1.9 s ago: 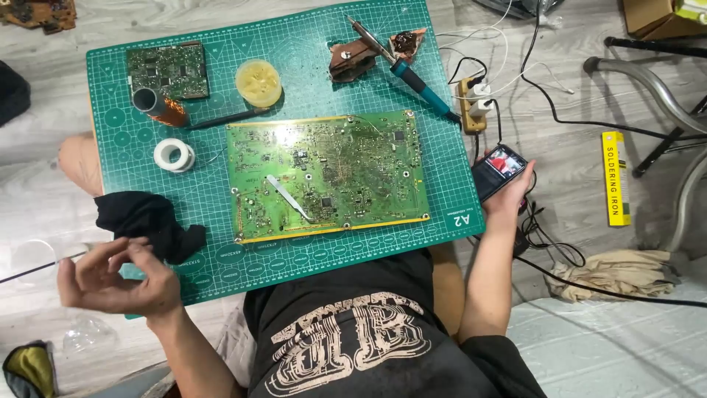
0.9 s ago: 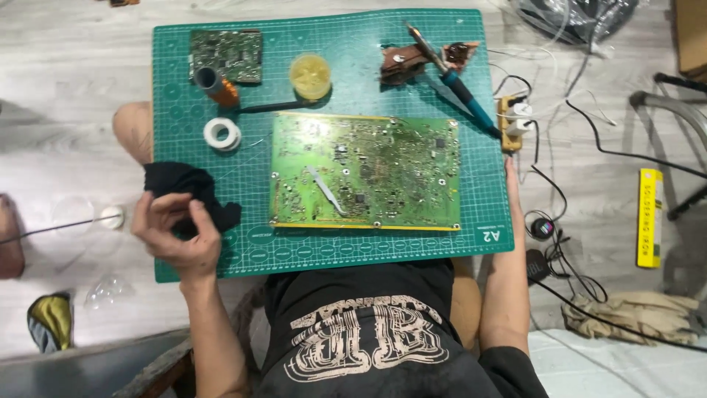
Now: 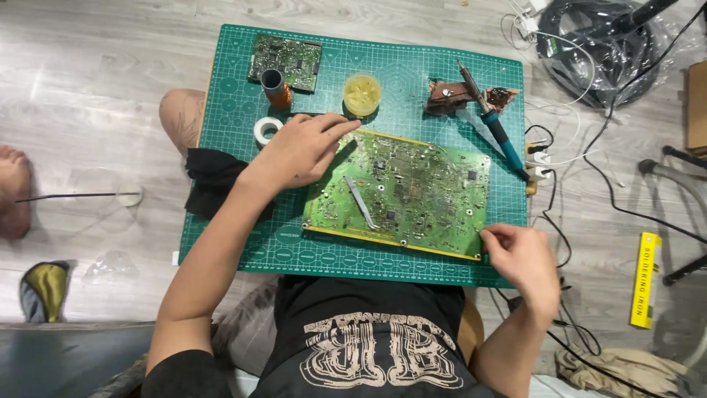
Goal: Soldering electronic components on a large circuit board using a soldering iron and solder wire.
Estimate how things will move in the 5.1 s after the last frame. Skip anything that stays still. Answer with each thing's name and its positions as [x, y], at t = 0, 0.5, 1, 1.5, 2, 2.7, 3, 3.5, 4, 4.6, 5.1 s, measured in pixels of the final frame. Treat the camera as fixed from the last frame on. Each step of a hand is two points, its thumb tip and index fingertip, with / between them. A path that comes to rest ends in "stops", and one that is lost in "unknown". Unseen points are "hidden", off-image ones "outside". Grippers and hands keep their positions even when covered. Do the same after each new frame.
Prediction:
metal tweezers: [360, 202] [360, 202] [351, 201] [358, 174] [367, 168] [345, 120] stops
teal soldering iron: [492, 121] [492, 121] [492, 121] [492, 121] [495, 117] [510, 115] [507, 122] [498, 117] [460, 129] stops
left hand: [333, 144]/[356, 126] [343, 140]/[350, 116] [343, 196]/[350, 194] [357, 175]/[352, 174] [363, 165]/[355, 160] [340, 126]/[339, 122] stops
right hand: [484, 237]/[481, 238] [503, 187]/[500, 175] [482, 152]/[473, 154] [500, 146]/[517, 132] [500, 143]/[508, 132] [520, 123]/[534, 92] [531, 113]/[545, 110] [528, 110]/[526, 109] [478, 120]/[468, 120] stops

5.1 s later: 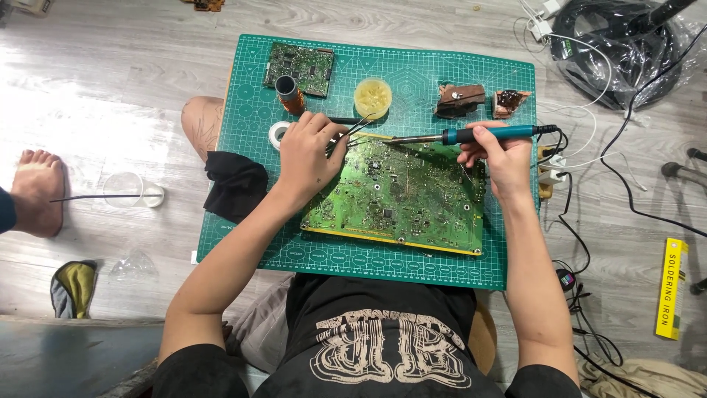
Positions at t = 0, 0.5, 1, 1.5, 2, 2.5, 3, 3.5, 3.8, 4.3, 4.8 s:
right hand: [479, 126]/[471, 125] [476, 124]/[469, 123] [469, 130]/[462, 127] [467, 130]/[463, 126] [468, 131]/[463, 128] [469, 131]/[465, 126] [470, 131]/[465, 127] [470, 131]/[463, 126] [471, 130]/[464, 125] [470, 130]/[464, 126] [465, 132]/[461, 124]

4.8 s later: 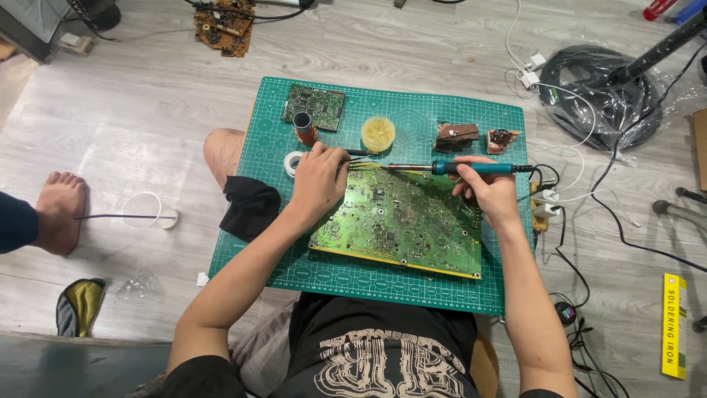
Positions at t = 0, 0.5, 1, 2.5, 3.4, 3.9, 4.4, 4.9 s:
teal soldering iron: [449, 167] [455, 168] [454, 169] [452, 169] [452, 170] [456, 170] [455, 170] [499, 169]
left hand: [347, 163]/[347, 160] [348, 163]/[347, 159] [348, 162]/[347, 159] [346, 174]/[347, 169] stops
right hand: [461, 166]/[458, 159] [470, 163]/[464, 159] [469, 164]/[463, 160] [465, 165]/[461, 160] [464, 164]/[459, 161] [470, 164]/[464, 161] [468, 164]/[462, 161] [525, 152]/[508, 163]

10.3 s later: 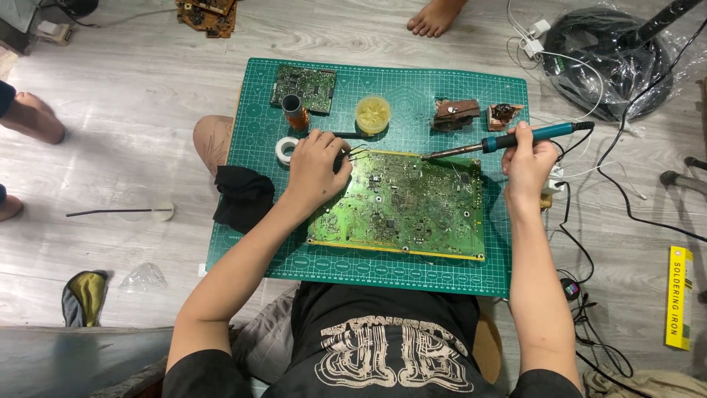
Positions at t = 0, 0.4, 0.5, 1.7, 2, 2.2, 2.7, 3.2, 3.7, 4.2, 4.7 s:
teal soldering iron: [499, 142] [499, 142] [500, 143] [502, 143] [503, 143] [505, 143] [504, 143] [504, 143] [512, 143] [563, 150] [559, 150]
right hand: [526, 125]/[510, 136] [524, 126]/[508, 136] [524, 126]/[508, 136] [527, 127]/[510, 136] [528, 126]/[513, 135] [530, 126]/[515, 135] [529, 126]/[515, 136] [521, 129]/[513, 136] [536, 127]/[520, 138] [591, 131]/[579, 140] [581, 131]/[570, 141]

